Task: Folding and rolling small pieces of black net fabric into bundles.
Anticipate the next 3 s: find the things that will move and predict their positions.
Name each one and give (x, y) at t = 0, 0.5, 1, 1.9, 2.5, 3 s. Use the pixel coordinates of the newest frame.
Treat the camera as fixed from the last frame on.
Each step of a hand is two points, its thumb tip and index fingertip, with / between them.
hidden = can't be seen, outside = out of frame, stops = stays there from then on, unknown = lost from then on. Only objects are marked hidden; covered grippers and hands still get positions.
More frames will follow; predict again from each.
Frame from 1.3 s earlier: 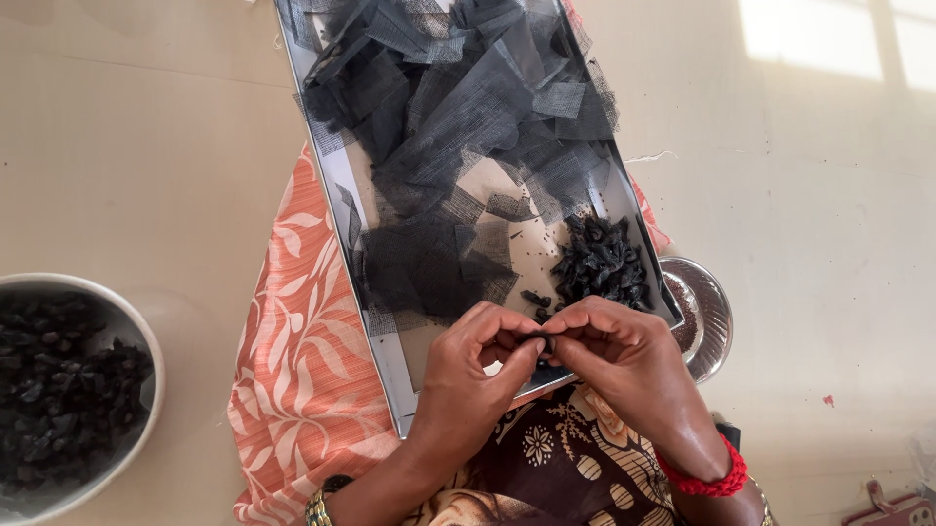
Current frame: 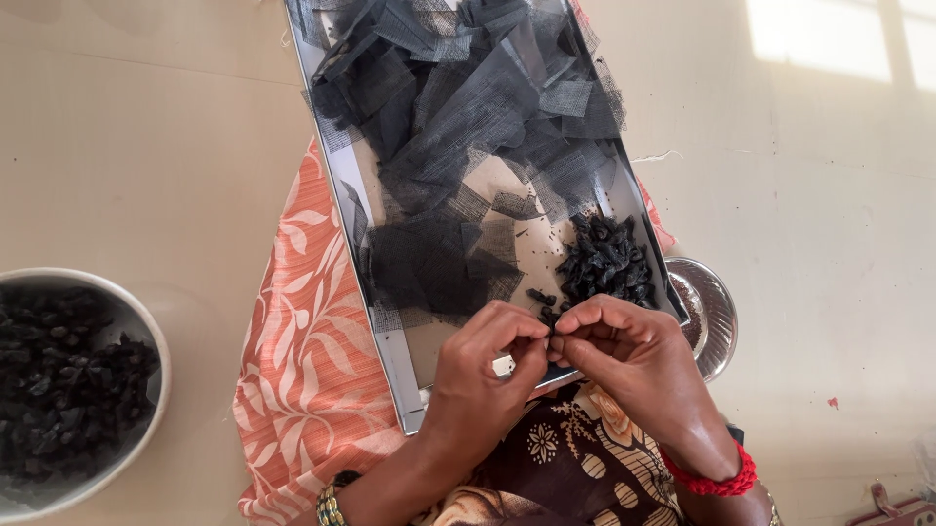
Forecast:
small rolled piece of black net fabric: (553, 336) (551, 335) (553, 335) (552, 352) (566, 350) (559, 358)
left hand: (541, 345)/(541, 334) (542, 344)/(543, 334) (544, 345)/(544, 342) (544, 348)/(547, 338) (557, 358)/(559, 348) (545, 351)/(549, 348)
right hand: (565, 343)/(560, 332) (569, 339)/(563, 330) (564, 346)/(552, 327) (566, 351)/(555, 336) (578, 352)/(565, 346) (572, 378)/(562, 346)

